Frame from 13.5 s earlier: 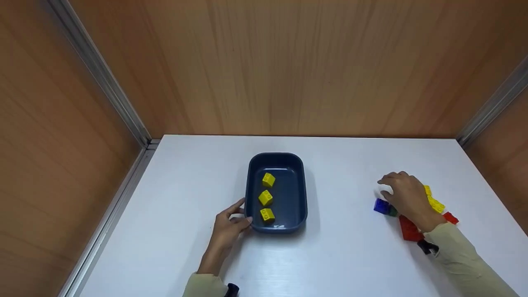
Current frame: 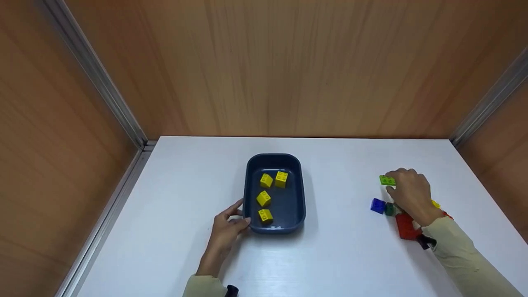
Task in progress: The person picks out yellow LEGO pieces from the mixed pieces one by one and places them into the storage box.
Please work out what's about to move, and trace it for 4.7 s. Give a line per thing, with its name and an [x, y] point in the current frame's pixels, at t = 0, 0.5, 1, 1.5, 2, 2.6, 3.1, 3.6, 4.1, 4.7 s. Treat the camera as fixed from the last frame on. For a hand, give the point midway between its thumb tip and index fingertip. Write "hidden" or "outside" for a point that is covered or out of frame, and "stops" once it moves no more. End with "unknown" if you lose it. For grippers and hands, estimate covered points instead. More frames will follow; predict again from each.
small yellow LEGO brick: hidden [417, 188] [417, 188] [417, 188] [417, 188] [416, 188] [417, 183] [412, 176] [395, 173] [369, 172]
right hand: [383, 182] [403, 185] [415, 187] [415, 186] [415, 188] [415, 189] [416, 184] [407, 177] [391, 174] [365, 173]

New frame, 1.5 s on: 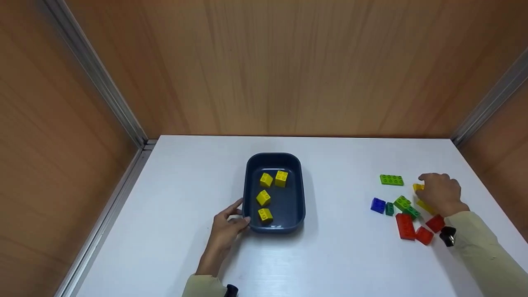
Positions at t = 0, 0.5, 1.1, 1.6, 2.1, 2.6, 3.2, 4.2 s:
small yellow LEGO brick: [418, 188] [418, 188] [416, 187] [417, 183] [413, 175] [396, 172] [369, 172] [337, 175]
right hand: [416, 186] [416, 188] [415, 189] [416, 184] [408, 177] [391, 173] [365, 173] [333, 175]

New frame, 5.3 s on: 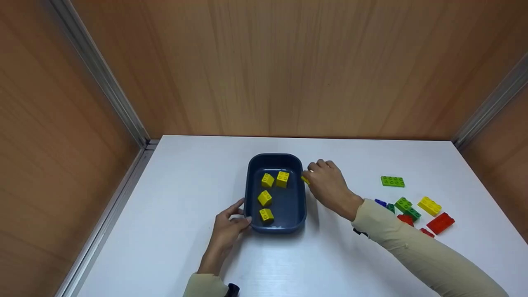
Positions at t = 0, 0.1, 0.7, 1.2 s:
small yellow LEGO brick: [305, 179] [302, 180] [287, 180] hidden
right hand: [303, 179] [299, 179] [284, 180] [278, 180]

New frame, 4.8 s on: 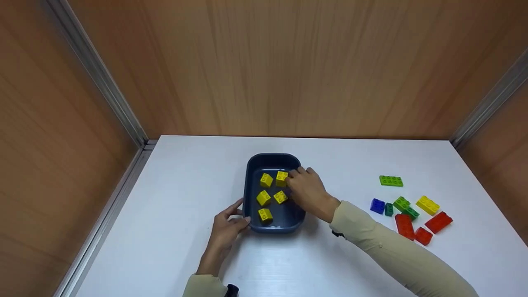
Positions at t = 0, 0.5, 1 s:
right hand: [284, 186] [298, 184] [319, 186]

